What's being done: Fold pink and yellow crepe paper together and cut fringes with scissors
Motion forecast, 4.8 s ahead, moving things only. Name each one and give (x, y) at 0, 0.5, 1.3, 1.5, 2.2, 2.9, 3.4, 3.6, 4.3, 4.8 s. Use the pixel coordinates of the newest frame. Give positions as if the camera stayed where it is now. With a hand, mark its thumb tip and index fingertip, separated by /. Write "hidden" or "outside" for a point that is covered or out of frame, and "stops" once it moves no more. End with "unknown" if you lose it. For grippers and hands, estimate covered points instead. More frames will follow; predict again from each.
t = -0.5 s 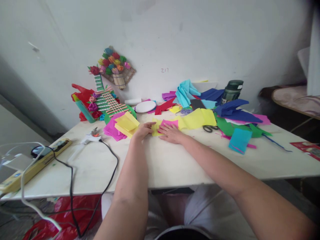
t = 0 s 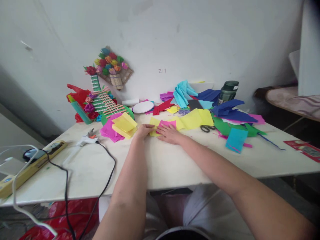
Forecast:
left hand: (156, 130)/(155, 127) (153, 129)/(152, 123) (152, 130)/(152, 121) unknown
right hand: (157, 137)/(155, 129) (163, 130)/(164, 125) stops

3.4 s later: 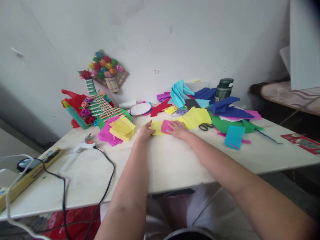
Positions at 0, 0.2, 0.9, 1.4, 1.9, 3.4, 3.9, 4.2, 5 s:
small pink crepe paper sheet: (169, 127) (169, 127) (169, 128) (171, 125) (171, 126) (161, 124) (161, 124) (161, 124) (161, 127)
left hand: (155, 131)/(152, 121) (154, 130)/(155, 125) (155, 132)/(157, 127) (156, 133)/(158, 125) (156, 134)/(157, 125) (156, 133)/(155, 120) (156, 133)/(155, 120) (157, 126)/(153, 121) (158, 127)/(152, 121)
right hand: (166, 130)/(167, 123) (167, 129)/(168, 123) (169, 125)/(167, 119) (164, 128)/(162, 129) (164, 127)/(162, 125) (157, 132)/(157, 132) (158, 134)/(157, 133) (156, 135)/(156, 133) (156, 134)/(157, 124)

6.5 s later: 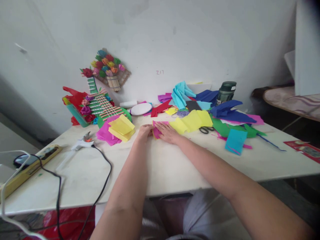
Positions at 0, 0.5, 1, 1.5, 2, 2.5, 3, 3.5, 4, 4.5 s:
right hand: (160, 135)/(155, 124) (160, 132)/(159, 123) (165, 128)/(168, 122) (167, 130)/(172, 122) (165, 130)/(172, 123) (169, 119)/(169, 117) (156, 128)/(157, 122) unknown

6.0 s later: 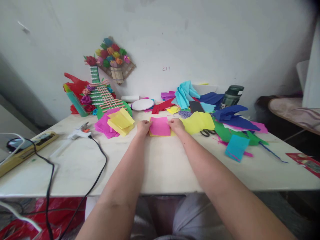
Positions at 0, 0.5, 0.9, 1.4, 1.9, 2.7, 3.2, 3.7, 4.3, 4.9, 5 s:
left hand: (153, 122)/(151, 125) (151, 122)/(151, 126) (151, 123)/(151, 126) (151, 123)/(151, 126) (151, 123)/(151, 126) (149, 126)/(149, 126) (153, 126)/(157, 123) (162, 128)/(164, 124) (165, 130)/(166, 126) stops
right hand: (167, 123)/(168, 125) (167, 124)/(167, 124) (166, 125)/(168, 123) (166, 125)/(168, 124) (166, 125)/(168, 124) (166, 126)/(167, 123) (165, 126)/(165, 126) (165, 125)/(164, 125) (171, 124)/(170, 125) (162, 117)/(160, 115) (160, 117)/(159, 115)

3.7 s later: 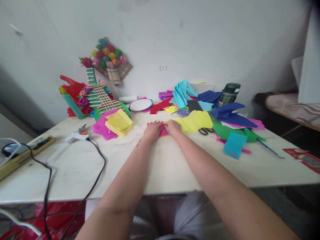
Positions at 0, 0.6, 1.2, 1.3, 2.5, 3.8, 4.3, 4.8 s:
left hand: (161, 128)/(163, 123) (163, 130)/(165, 126) (164, 132)/(164, 126) (163, 132)/(163, 125) (141, 120)/(141, 119) (143, 126)/(145, 120) (148, 123)/(151, 119) (157, 123)/(158, 120)
right hand: (164, 125)/(163, 125) (169, 123)/(168, 124) (160, 117)/(158, 115) (158, 117)/(157, 115) (148, 133)/(151, 125) unknown

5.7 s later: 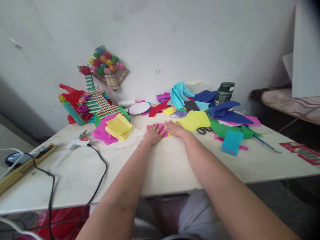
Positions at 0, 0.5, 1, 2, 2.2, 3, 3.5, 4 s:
long yellow crepe paper strip: (182, 123) (183, 123) (183, 123) (183, 122) (183, 119) (187, 118) (178, 120) (178, 120)
right hand: (166, 129)/(163, 124) (166, 127)/(165, 122) (166, 127)/(165, 122) (167, 124)/(168, 120) (167, 122)/(166, 118) (172, 119)/(171, 118) (202, 126)/(204, 122) (201, 126)/(200, 123)

